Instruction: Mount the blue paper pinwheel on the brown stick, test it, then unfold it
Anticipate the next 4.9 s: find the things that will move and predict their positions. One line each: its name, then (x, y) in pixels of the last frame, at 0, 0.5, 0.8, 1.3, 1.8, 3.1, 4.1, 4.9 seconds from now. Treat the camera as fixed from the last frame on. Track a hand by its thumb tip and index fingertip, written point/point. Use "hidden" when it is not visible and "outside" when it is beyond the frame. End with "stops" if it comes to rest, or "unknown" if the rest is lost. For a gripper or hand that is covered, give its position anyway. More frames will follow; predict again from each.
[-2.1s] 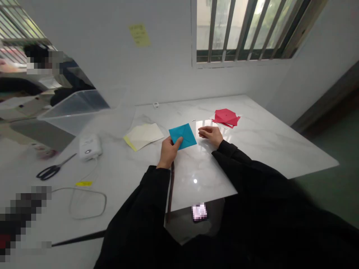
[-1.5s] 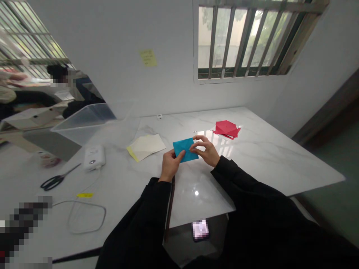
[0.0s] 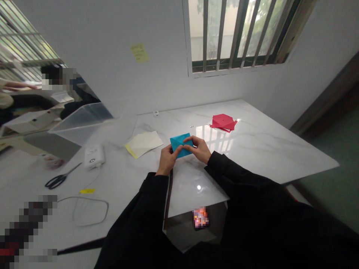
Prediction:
blue paper pinwheel: (182, 145) (183, 145) (183, 145) (183, 146) (184, 146) (185, 143) (187, 148) (190, 149)
brown stick: (169, 194) (169, 194) (169, 194) (169, 194) (169, 194) (169, 194) (169, 185) (171, 181)
right hand: (183, 146)/(184, 143) (184, 147)/(188, 129) (183, 147)/(186, 132) (184, 147)/(186, 136) (183, 148)/(185, 136) (186, 146)/(185, 143) (189, 147)/(189, 145) (189, 147)/(189, 146)

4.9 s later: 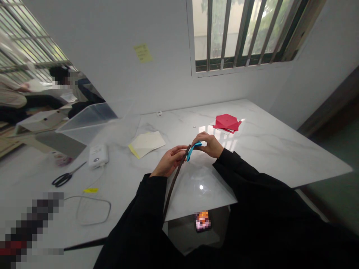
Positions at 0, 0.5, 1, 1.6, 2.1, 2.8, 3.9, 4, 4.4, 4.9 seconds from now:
blue paper pinwheel: (192, 149) (190, 148) (197, 141) (190, 132) (187, 130) (178, 128) (186, 131) (186, 131) (186, 132) (190, 134)
brown stick: (173, 182) (172, 183) (176, 181) (172, 175) (172, 173) (171, 168) (170, 171) stops
small metal pin: hidden hidden (198, 140) (191, 132) (188, 131) (180, 128) (186, 132) (187, 132) (187, 132) (190, 135)
left hand: (186, 152)/(188, 147) (187, 155)/(187, 152) (187, 153)/(189, 149) (182, 150)/(181, 146) (181, 149)/(180, 145) (176, 146)/(174, 143) (179, 149)/(178, 146) (179, 149)/(179, 146) (179, 149)/(178, 146) (182, 151)/(181, 147)
right hand: (192, 148)/(191, 147) (192, 150)/(190, 141) (198, 142)/(198, 134) (198, 145)/(200, 149) (195, 161)/(194, 164) (196, 169)/(191, 170) unknown

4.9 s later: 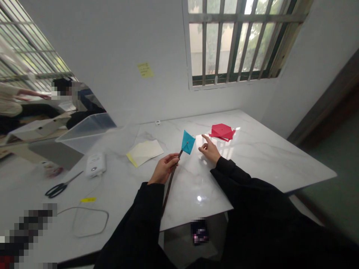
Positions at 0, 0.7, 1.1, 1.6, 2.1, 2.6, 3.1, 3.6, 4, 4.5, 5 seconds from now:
right hand: (200, 149)/(201, 136) (201, 148)/(199, 140) outside unknown

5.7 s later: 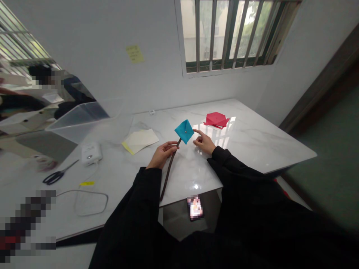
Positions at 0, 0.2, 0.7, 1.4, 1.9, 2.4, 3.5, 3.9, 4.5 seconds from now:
right hand: (195, 142)/(193, 130) (194, 142)/(192, 133) (195, 142)/(192, 134) (195, 144)/(192, 133) (196, 143)/(195, 129) (198, 139)/(196, 128) (196, 139)/(198, 144) (199, 143)/(197, 147) (198, 145)/(193, 142)

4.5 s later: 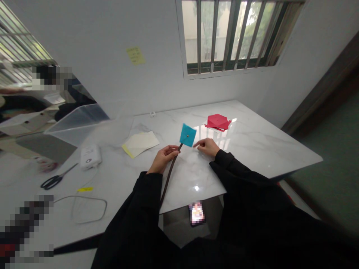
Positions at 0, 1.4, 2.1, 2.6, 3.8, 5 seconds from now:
blue paper pinwheel: (188, 135) (188, 136) (189, 137) (160, 123) (166, 136) (171, 137)
brown stick: (169, 173) (169, 174) (170, 174) (170, 161) (188, 170) (167, 179)
small metal pin: (188, 135) (188, 136) (190, 137) (160, 124) (166, 136) (172, 137)
left hand: (180, 152)/(179, 149) (180, 152)/(179, 148) (180, 153)/(179, 149) (165, 144)/(164, 141) (167, 141)/(164, 136) (169, 141)/(167, 142)
right hand: (200, 148)/(194, 144) (197, 147)/(192, 146) (201, 143)/(197, 135) (193, 147)/(191, 147) (180, 169)/(184, 173) (176, 138)/(180, 140)

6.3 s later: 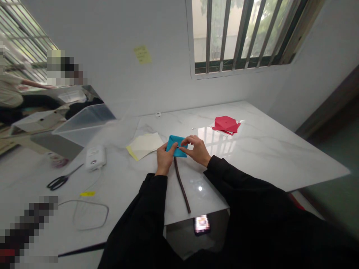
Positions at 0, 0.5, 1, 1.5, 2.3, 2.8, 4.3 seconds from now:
blue paper pinwheel: (177, 146) (177, 146) (178, 146) (178, 147) (172, 146) (169, 137) (182, 137)
small metal pin: (178, 146) (178, 146) hidden hidden (187, 146) (197, 143) hidden
left hand: (178, 143)/(177, 146) (178, 143)/(177, 147) (178, 143)/(178, 145) (180, 144)/(178, 145) (170, 142)/(170, 146) (170, 142)/(167, 142) (174, 142)/(171, 140)
right hand: (180, 147)/(182, 146) (179, 151)/(179, 149) (179, 152)/(179, 148) (181, 149)/(180, 148) (188, 146)/(188, 146) (198, 144)/(198, 143) (197, 136)/(197, 133)

